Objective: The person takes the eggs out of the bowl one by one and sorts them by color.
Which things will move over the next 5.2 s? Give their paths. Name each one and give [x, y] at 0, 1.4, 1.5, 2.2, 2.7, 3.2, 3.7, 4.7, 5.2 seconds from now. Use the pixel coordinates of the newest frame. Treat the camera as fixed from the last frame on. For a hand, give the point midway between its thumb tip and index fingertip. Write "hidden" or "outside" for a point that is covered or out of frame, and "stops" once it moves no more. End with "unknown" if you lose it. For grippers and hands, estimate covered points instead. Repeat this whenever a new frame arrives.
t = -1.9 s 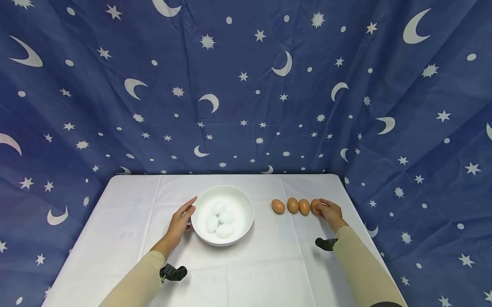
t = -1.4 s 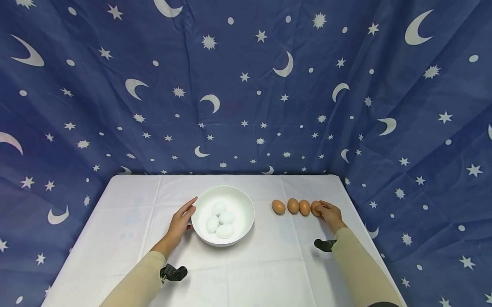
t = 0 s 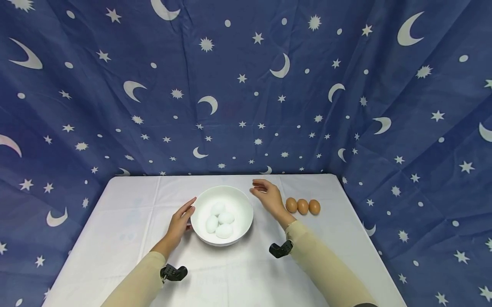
white egg: [225, 218] [224, 218] [224, 218] [223, 217] [224, 212] [230, 215] [250, 216] [280, 225] [280, 225]
right hand: [251, 185] [222, 218] [221, 218] [221, 215] [221, 209] [227, 212] [249, 213] [279, 221] [279, 220]

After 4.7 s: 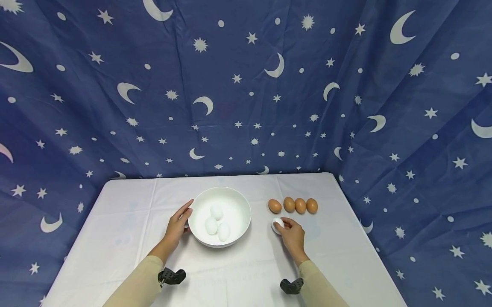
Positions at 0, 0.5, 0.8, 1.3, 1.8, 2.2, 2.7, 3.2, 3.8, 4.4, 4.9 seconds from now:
right hand: [276, 221] [276, 220] [276, 219] [277, 220] [279, 210] [248, 196] [220, 200] [215, 207] stops

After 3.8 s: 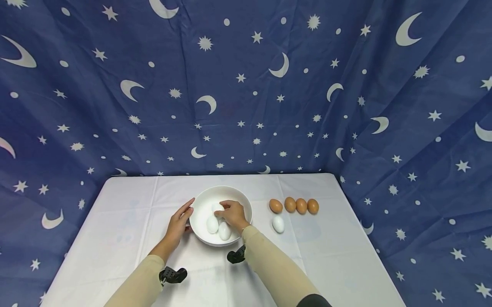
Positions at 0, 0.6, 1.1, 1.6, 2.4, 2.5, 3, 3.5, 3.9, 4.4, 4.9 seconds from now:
white egg: [218, 210] [219, 210] [218, 210] [219, 209] [230, 223] [232, 224] [250, 224] [273, 222] [289, 219] [292, 222] [293, 224]
right hand: [217, 208] [217, 208] [217, 208] [218, 209] [228, 221] [231, 222] [248, 222] [271, 219] [288, 217] [291, 219] [293, 222]

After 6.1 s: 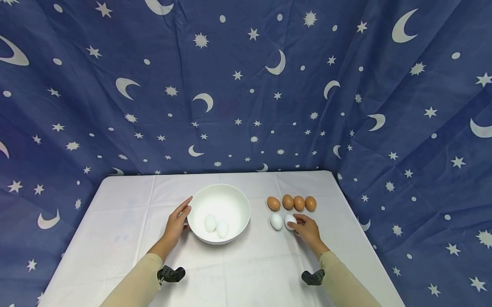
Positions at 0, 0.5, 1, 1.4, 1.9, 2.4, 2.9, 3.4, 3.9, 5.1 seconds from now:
white egg: [222, 229] [222, 229] [222, 229] [222, 229] [222, 229] [223, 229] [223, 229] [222, 226] [221, 222] [248, 219]
right hand: [290, 219] [290, 208] [253, 202] [235, 207] [220, 217] [218, 223] [219, 226] [217, 222] [216, 220] [246, 217]

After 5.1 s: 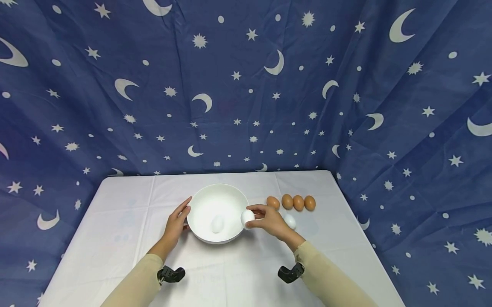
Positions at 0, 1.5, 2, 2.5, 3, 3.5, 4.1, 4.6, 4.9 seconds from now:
white egg: [248, 218] [305, 219] stops
right hand: [245, 216] [305, 216] [303, 218] [301, 218] [305, 208] [257, 199] [218, 215] [214, 221] [213, 221]

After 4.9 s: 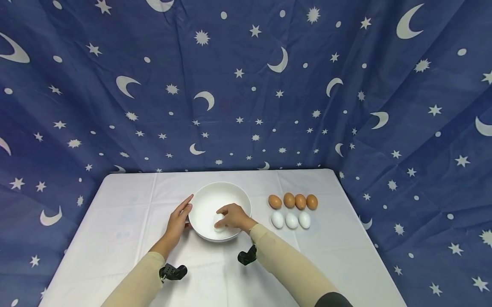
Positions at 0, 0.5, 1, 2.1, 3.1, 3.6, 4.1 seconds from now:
white egg: [219, 222] [220, 221] [231, 222] [302, 207] [318, 221] stops
right hand: [215, 219] [216, 218] [226, 218] [298, 203] [317, 218] stops

